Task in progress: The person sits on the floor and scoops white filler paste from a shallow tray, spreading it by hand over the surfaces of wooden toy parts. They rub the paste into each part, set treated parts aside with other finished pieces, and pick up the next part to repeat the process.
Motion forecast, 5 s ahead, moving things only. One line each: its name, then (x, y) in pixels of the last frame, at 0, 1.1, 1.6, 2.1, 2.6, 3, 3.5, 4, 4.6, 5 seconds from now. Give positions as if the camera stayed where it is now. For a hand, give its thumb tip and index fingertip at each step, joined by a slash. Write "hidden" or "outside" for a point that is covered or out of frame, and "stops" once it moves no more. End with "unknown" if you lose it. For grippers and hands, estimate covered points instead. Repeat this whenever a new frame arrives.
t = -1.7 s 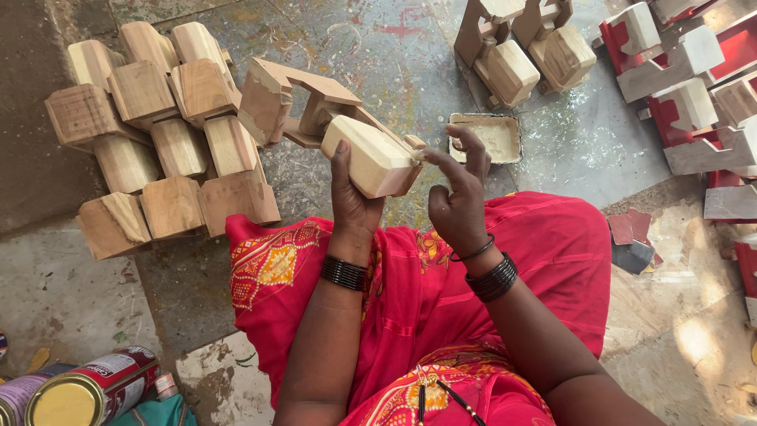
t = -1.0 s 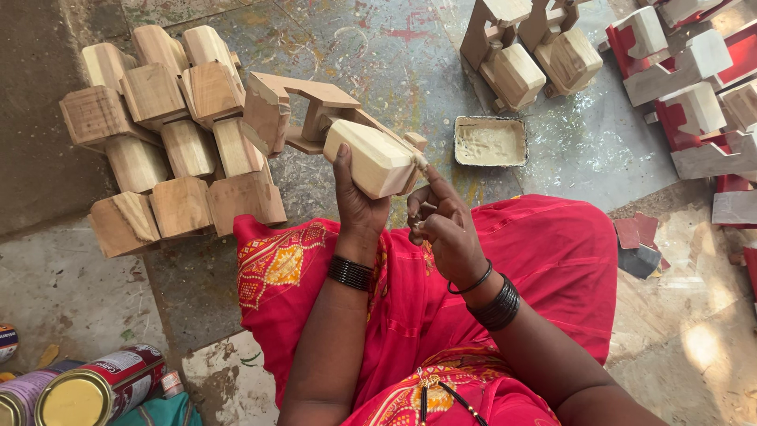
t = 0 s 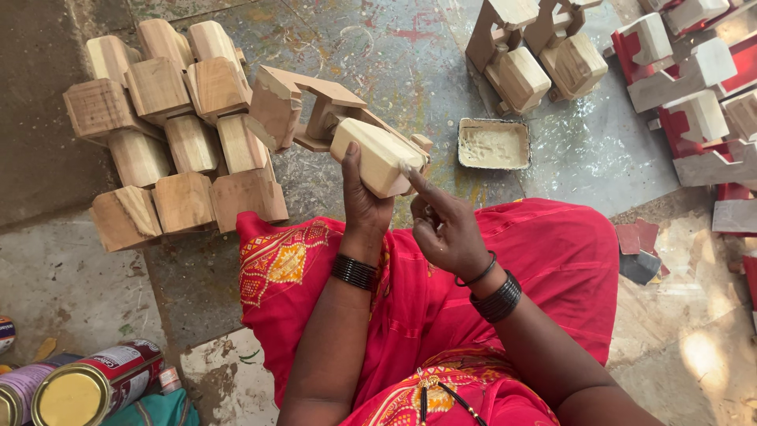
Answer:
left hand: (349, 148)/(365, 130) (348, 149)/(369, 133) (347, 149)/(367, 130) (348, 149)/(368, 131) (347, 151)/(366, 132) (339, 151)/(358, 130) (354, 154)/(377, 133) (365, 156)/(388, 138) (358, 154)/(390, 134) (361, 149)/(376, 129)
right hand: (425, 222)/(411, 167) (428, 216)/(421, 153) (454, 194)/(431, 154) (461, 210)/(454, 164) (415, 232)/(410, 172) (422, 221)/(425, 161) (451, 202)/(440, 153) (470, 177)/(440, 157) (469, 202)/(455, 162) (427, 238)/(438, 170)

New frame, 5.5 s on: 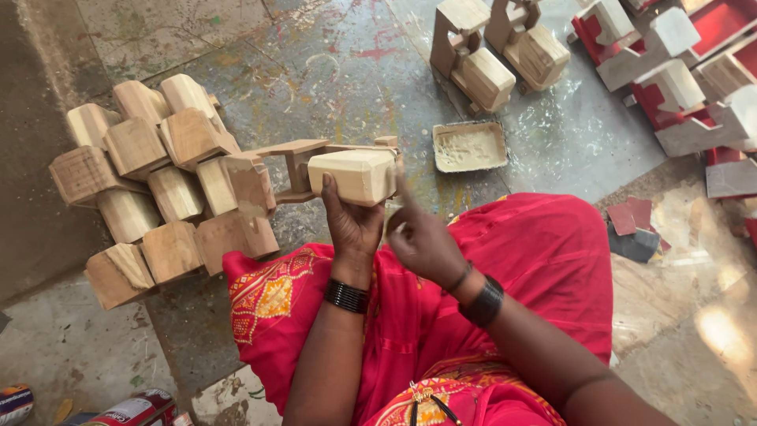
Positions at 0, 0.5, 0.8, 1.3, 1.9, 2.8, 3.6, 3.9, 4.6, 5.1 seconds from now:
unpainted wooden toy truck body: (313, 174) (321, 173) (327, 171) (331, 165) (326, 174) (327, 172) (327, 171) (335, 172) stops
left hand: (322, 180)/(340, 156) (328, 177)/(343, 158) (335, 174)/(348, 160) (331, 167)/(349, 152) (322, 174)/(343, 160) (323, 171)/(345, 158) (326, 171)/(345, 157) (333, 170)/(357, 157) (342, 168)/(359, 157) (344, 166)/(363, 157)
right hand: (395, 234)/(402, 172) (476, 171)/(457, 150) (451, 164)/(438, 157) (446, 187)/(440, 168) (382, 200)/(379, 176) (393, 191)/(397, 164) (401, 188)/(400, 163) (391, 193)/(382, 163) (388, 194)/(381, 161) (399, 198)/(391, 174)

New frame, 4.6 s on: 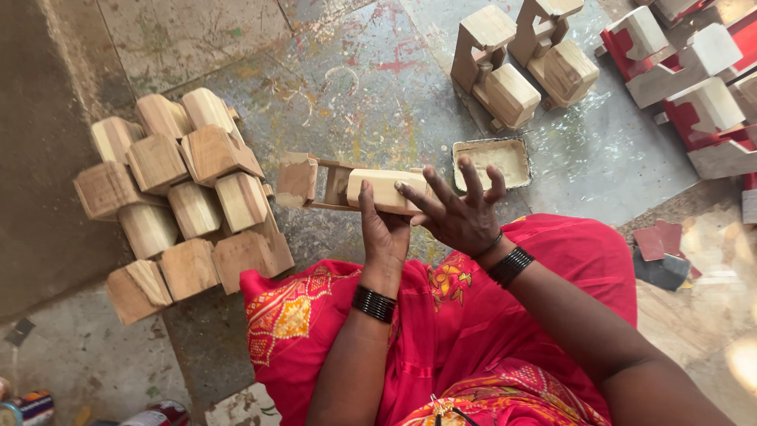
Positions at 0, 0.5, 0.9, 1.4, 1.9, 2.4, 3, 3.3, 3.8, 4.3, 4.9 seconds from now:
left hand: (362, 187)/(379, 174) (363, 185)/(382, 174) (373, 182)/(390, 173) (364, 184)/(387, 170) (357, 187)/(378, 171) (358, 186)/(378, 173) (355, 185)/(383, 170) (357, 183)/(382, 169) (363, 181)/(389, 167) stops
right hand: (408, 217)/(402, 183) (420, 223)/(413, 197) (428, 194)/(413, 176) (441, 226)/(433, 182) (496, 192)/(483, 159) (483, 175)/(468, 160) (466, 222)/(455, 195) (450, 224)/(430, 188) (458, 198)/(434, 170) (465, 193)/(439, 171) (471, 197)/(445, 171)

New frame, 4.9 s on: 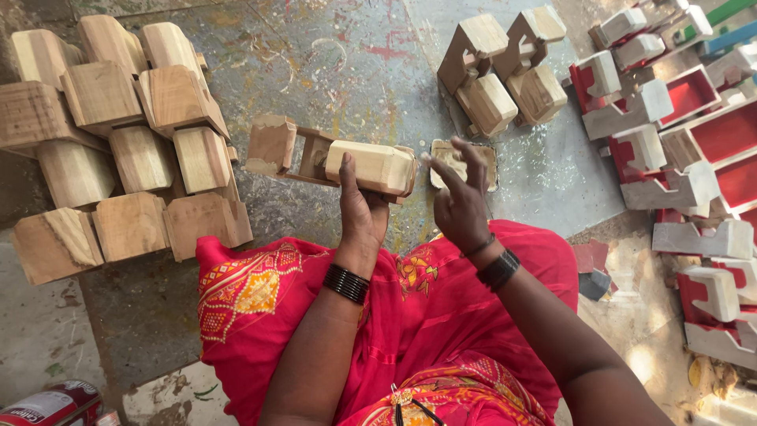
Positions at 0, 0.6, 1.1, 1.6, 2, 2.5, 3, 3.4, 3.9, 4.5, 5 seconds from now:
unpainted wooden toy truck body: (331, 160) (333, 162) (330, 164) (328, 163) (325, 173) (329, 174) (330, 177) (333, 179) (323, 177) (334, 174) (333, 179)
left hand: (343, 161)/(369, 151) (345, 160)/(372, 151) (346, 161)/(365, 153) (357, 162)/(356, 163) (348, 167)/(348, 167) (349, 165)/(355, 165) (358, 178)/(358, 179) (361, 205)/(354, 165) (354, 191)/(363, 156) (382, 181)/(346, 139) (375, 182)/(352, 141)
right hand: (447, 194)/(428, 164) (435, 202)/(417, 179) (435, 212)/(417, 189) (453, 206)/(458, 177) (452, 196)/(436, 173) (448, 179)/(436, 165) (455, 177)/(444, 159) (464, 178)/(452, 158) (439, 202)/(436, 179) (412, 202)/(397, 170) (423, 186)/(405, 168)

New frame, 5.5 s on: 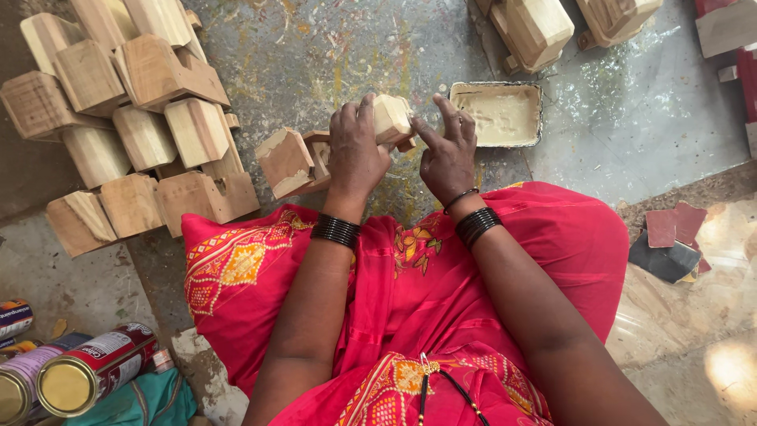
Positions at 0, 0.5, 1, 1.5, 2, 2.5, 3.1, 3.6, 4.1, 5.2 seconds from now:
left hand: (381, 145)/(368, 96) (378, 134)/(364, 84) (377, 135)/(358, 89) (397, 234)/(398, 208) (402, 233)/(400, 224) (407, 233)/(405, 226) (412, 233)/(409, 227) (416, 237)/(413, 231) (412, 235)/(412, 228) (418, 222)/(413, 217)
right hand: (433, 153)/(413, 122) (419, 165)/(414, 123) (408, 160)/(410, 122) (416, 151)/(404, 117) (423, 148)/(406, 121) (420, 154)/(409, 122) (411, 162)/(406, 127) (436, 131)/(415, 105) (424, 151)/(403, 125) (478, 134)/(469, 124)

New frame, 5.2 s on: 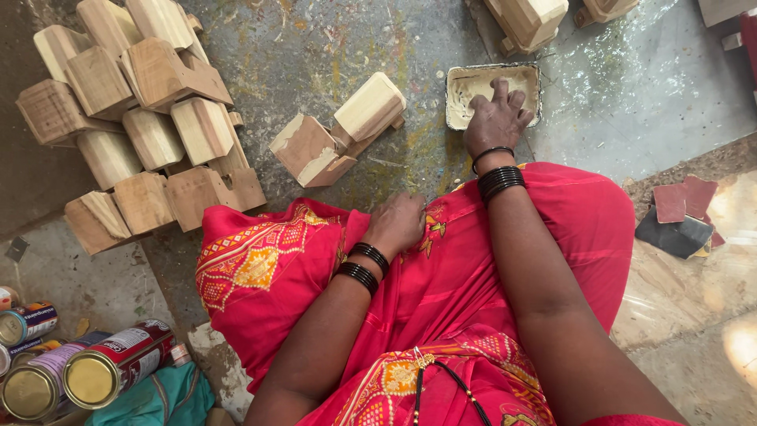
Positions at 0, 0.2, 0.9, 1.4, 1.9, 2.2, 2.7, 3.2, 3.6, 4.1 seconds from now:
left hand: (423, 210)/(417, 206) (401, 163)/(397, 154) (364, 106)/(354, 93) (360, 111)/(351, 94) (363, 116)/(351, 96) (357, 114)/(349, 94) (366, 133)/(363, 110) (392, 233)/(391, 230) (410, 220)/(407, 214) (423, 212)/(421, 209)
right hand: (479, 121)/(470, 111) (478, 125)/(469, 117) (405, 128)/(401, 103) (402, 137)/(395, 99) (407, 141)/(397, 107) (405, 135)/(399, 114) (409, 136)/(394, 110) (419, 129)/(396, 112) (430, 146)/(405, 118) (438, 137)/(418, 102)

